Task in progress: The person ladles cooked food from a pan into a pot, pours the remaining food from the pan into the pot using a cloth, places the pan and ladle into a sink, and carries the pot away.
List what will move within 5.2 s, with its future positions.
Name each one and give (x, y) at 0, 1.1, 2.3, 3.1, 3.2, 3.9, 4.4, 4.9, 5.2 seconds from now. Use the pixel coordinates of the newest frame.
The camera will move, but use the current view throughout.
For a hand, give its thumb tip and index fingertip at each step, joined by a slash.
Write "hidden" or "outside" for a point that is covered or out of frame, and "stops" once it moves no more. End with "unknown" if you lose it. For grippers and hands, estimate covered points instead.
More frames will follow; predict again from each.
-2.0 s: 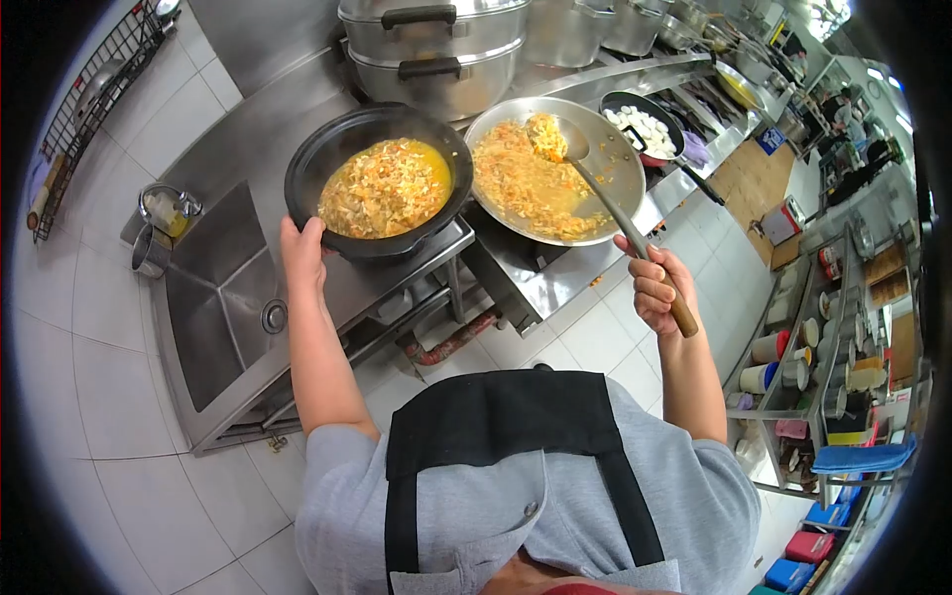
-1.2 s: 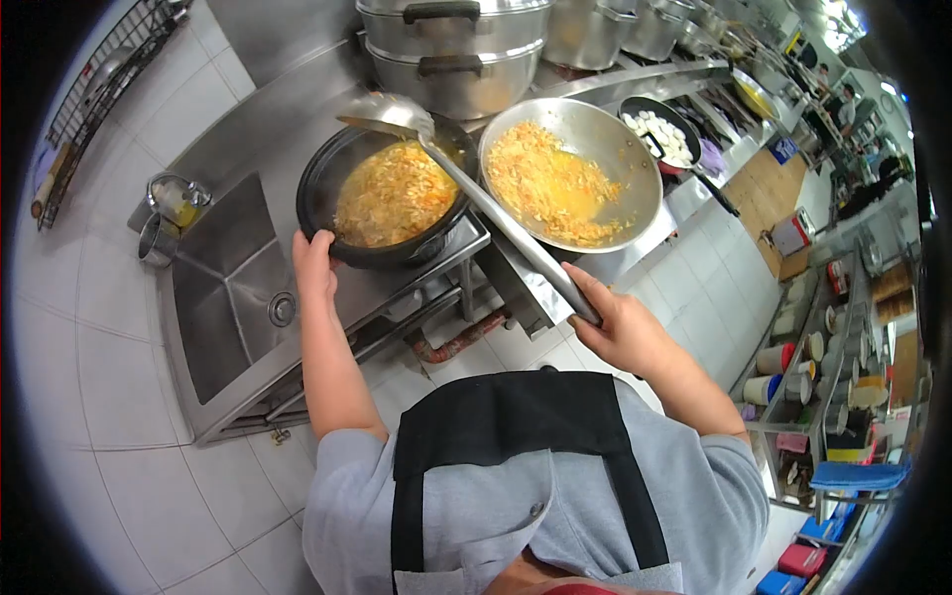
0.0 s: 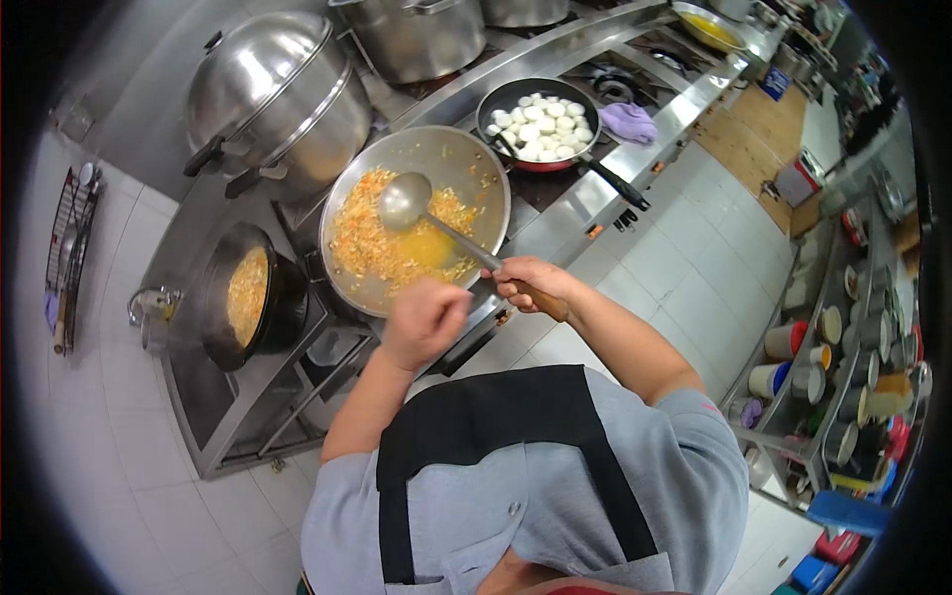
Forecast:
metal ladle with wooden handle: (458, 239) (468, 236) (468, 236) (459, 224) stops
steel wok pan: (415, 220) (415, 220) (415, 220) (409, 223) (409, 223) (399, 233) stops
purple cloth: (628, 122) (623, 121) (376, 400) (358, 313) (364, 315) (348, 349) (345, 329) (350, 329) (362, 327)
left hand: (462, 302)/(462, 296) (440, 303)/(441, 299) (348, 386)/(363, 371) (355, 296)/(352, 294) (365, 302)/(356, 300) (326, 344)/(334, 334) (339, 315)/(332, 312) (306, 320)/(332, 306) (335, 309)/(345, 302)
right hand: (500, 274)/(488, 278) (622, 140)/(630, 119) (410, 359)/(404, 326) (532, 259)/(529, 238) (537, 250)/(530, 229) (537, 238)/(527, 218) (537, 251)/(528, 231) stops

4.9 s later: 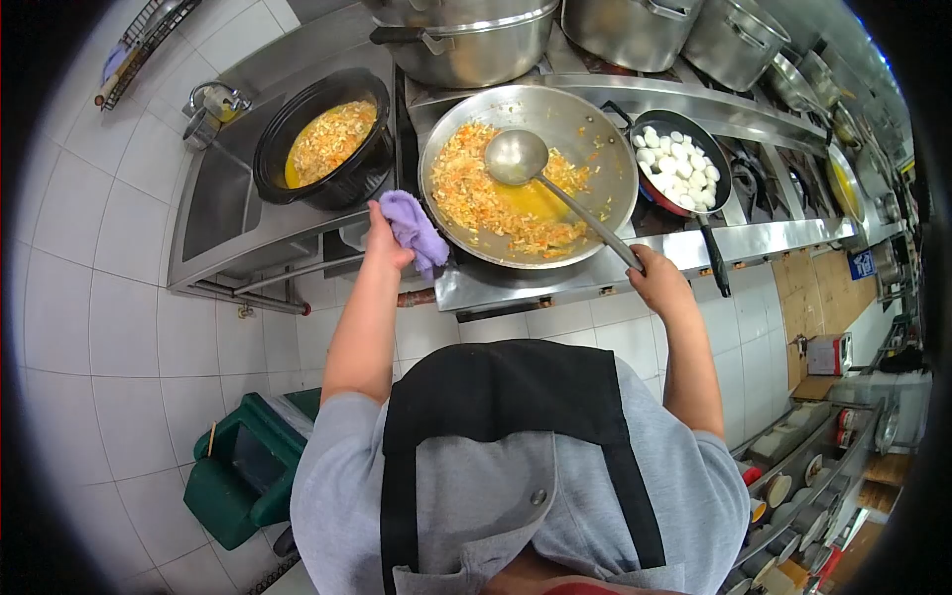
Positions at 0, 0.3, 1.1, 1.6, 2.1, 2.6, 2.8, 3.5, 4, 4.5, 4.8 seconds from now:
metal ladle with wooden handle: (574, 207) (575, 206) (573, 206) (573, 208) (574, 213) (569, 213) (569, 212) (522, 190) (574, 212) (577, 234) (559, 225)
purple cloth: (415, 231) (428, 236) (426, 235) (447, 247) (448, 255) (453, 257) (453, 256) (436, 258) (431, 256) (423, 253) (429, 248)
left hand: (377, 198)/(409, 200) (413, 204)/(424, 204) (418, 205)/(433, 208) (449, 222)/(458, 222) (440, 223)/(451, 221) (442, 232)/(449, 223) (441, 230)/(450, 220) (425, 233)/(433, 228) (405, 216)/(425, 223) (394, 216)/(418, 217) (424, 232)/(428, 222)
right hand: (632, 273)/(634, 250) (634, 272)/(636, 251) (630, 271)/(639, 267) (624, 275)/(631, 271) (626, 280)/(632, 276) (617, 268)/(604, 264) (613, 275)/(610, 273) (579, 266)/(577, 233) (667, 281)/(645, 240) (669, 305)/(649, 270) (645, 307)/(630, 268)

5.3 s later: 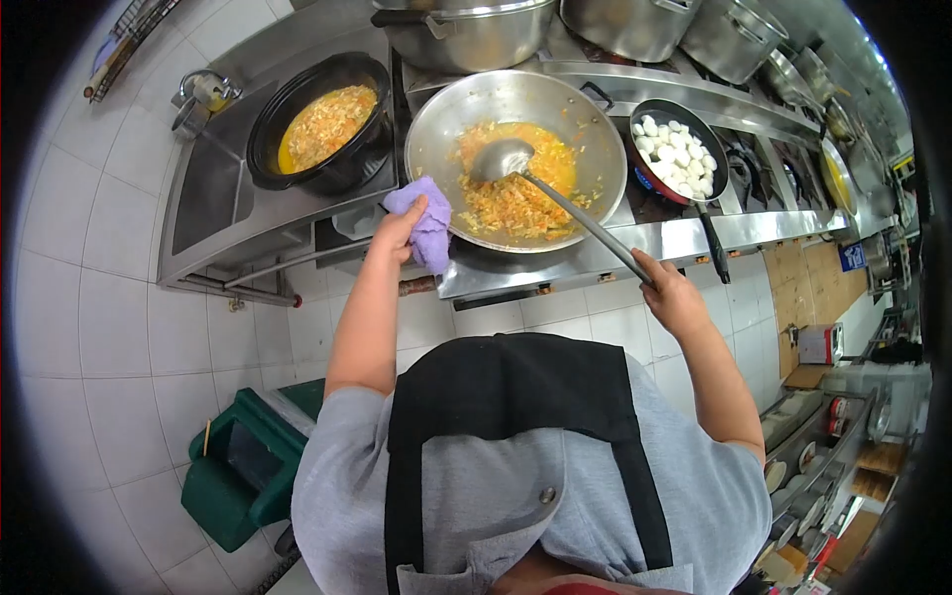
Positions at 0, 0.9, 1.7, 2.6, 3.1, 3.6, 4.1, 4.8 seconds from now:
metal ladle with wooden handle: (568, 207) (545, 189) (543, 210) (592, 181) (590, 213) (570, 242) (492, 235) (515, 214)
steel wok pan: (515, 161) (517, 159) (517, 160) (514, 163) (494, 170) (491, 164) (487, 169) (485, 173)
purple cloth: (425, 222) (427, 222) (432, 232) (438, 245) (425, 250) (432, 230) (434, 240) (408, 240)
left hand: (424, 197)/(427, 200) (427, 209)/(425, 208) (424, 213)/(428, 208) (433, 220)/(438, 210) (418, 221)/(422, 213) (419, 204)/(426, 190) (421, 216)/(429, 201) (402, 211)/(409, 204)
right hand: (649, 290)/(639, 252) (636, 271)/(623, 233) (650, 287)/(627, 242) (668, 257)/(655, 218) (666, 290)/(658, 251) (617, 312)/(609, 291) (563, 279)/(541, 285) (613, 307)/(576, 285)

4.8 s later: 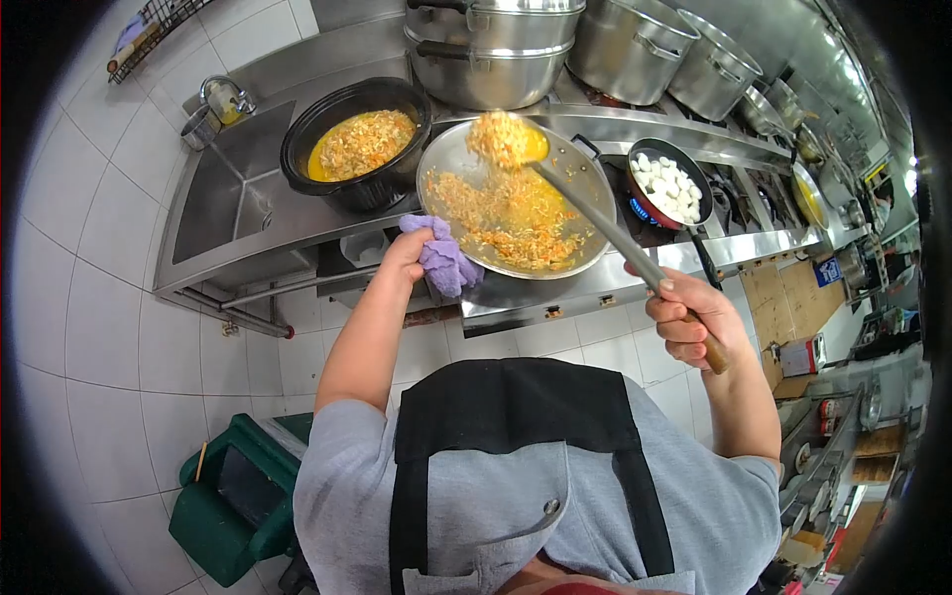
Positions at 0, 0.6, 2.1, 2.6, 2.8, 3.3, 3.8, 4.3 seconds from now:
metal ladle with wooden handle: (589, 214) (422, 148) (550, 213) (580, 222) (561, 217) (614, 222) (529, 265) (470, 210)
steel wok pan: (516, 198) (507, 191) (521, 195) (520, 195) (520, 196) (520, 195) (492, 180) (487, 178)
purple cloth: (445, 256) (445, 250) (441, 251) (440, 248) (439, 247) (439, 247) (435, 222) (438, 225)
left hand: (442, 228)/(447, 222) (442, 225)/(445, 215) (440, 219)/(446, 213) (438, 217)/(442, 212) (437, 217)/(442, 210) (437, 215)/(443, 209) (431, 197)/(441, 188) (435, 205)/(444, 192)
right hand: (669, 280)/(635, 270) (487, 233)/(479, 182) (582, 278)/(580, 242) (642, 288)/(626, 253) (613, 288)/(599, 253) (665, 297)/(660, 260) (563, 349)/(559, 335) (504, 259)/(485, 252)

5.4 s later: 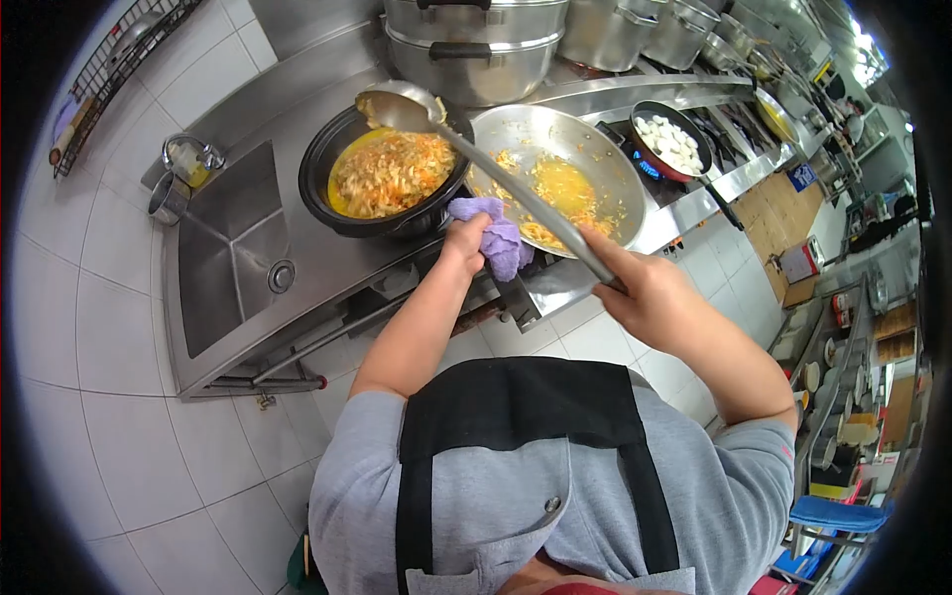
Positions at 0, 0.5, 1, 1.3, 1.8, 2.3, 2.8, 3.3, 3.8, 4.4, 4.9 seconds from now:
metal ladle with wooden handle: (503, 178) (485, 176) (659, 204) (672, 236) (633, 262) (603, 210) (623, 193) (490, 176) (626, 190) (573, 206) (662, 248)
purple cloth: (498, 238) (496, 242) (500, 241) (512, 234) (526, 230) (514, 238) (498, 244) (499, 245) (496, 243) (489, 243) (484, 240)
left hand: (489, 216)/(494, 206) (488, 213)/(490, 210) (490, 217)/(493, 206) (503, 213)/(507, 198) (519, 208)/(522, 192) (507, 220)/(511, 203) (487, 221)/(490, 213) (489, 221)/(490, 213) (487, 219)/(485, 211) (482, 221)/(481, 214) (475, 212)/(476, 206)
right hand: (609, 293)/(589, 229) (593, 261)/(564, 209) (711, 286)/(705, 246) (712, 294)/(706, 262) (682, 304)/(660, 308) (642, 243)/(620, 245) (693, 282)/(663, 249) (584, 286)/(574, 232) (665, 287)/(659, 251) (607, 279)/(603, 243) (741, 291)/(720, 264)

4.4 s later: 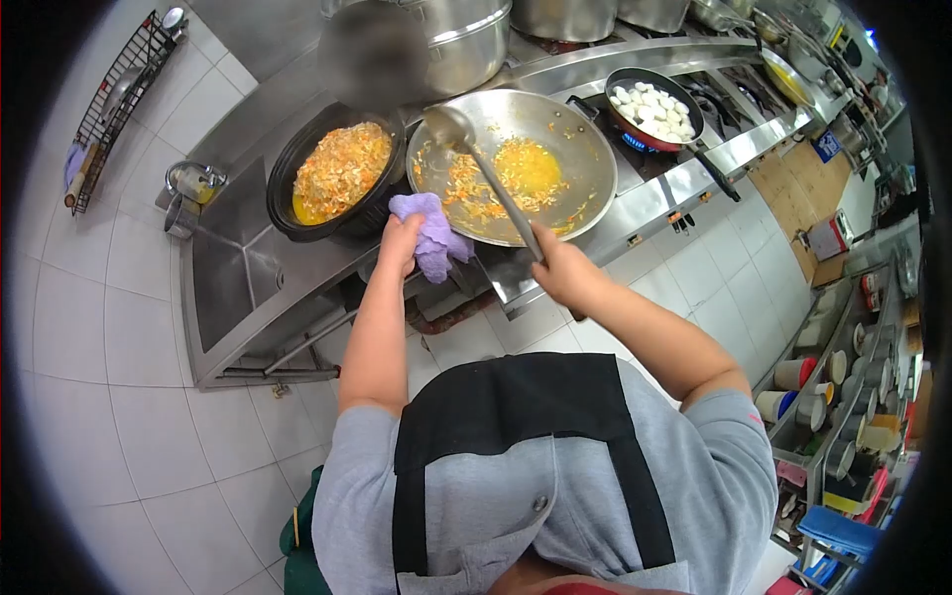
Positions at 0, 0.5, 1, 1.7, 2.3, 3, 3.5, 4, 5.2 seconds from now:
metal ladle with wooden handle: (498, 190) (616, 226) (541, 166) (559, 181) (562, 199) (576, 203) (616, 211) (565, 176) (593, 255)
purple cloth: (433, 235) (429, 233) (429, 232) (426, 230) (427, 230) (426, 228) (425, 229) (433, 234) (462, 246)
left hand: (422, 214)/(424, 207) (414, 207)/(420, 200) (414, 207)/(419, 201) (414, 205)/(418, 198) (415, 204)/(420, 197) (414, 202)/(420, 196) (415, 201)/(421, 198) (424, 201)/(434, 206) (442, 220)/(452, 219)
right hand: (541, 264)/(539, 226) (719, 272)/(690, 241) (588, 232)/(579, 197) (631, 245)/(612, 210) (645, 271)/(627, 230) (666, 265)/(643, 230) (712, 252)/(684, 224) (635, 240)/(614, 205) (644, 357)/(639, 305)

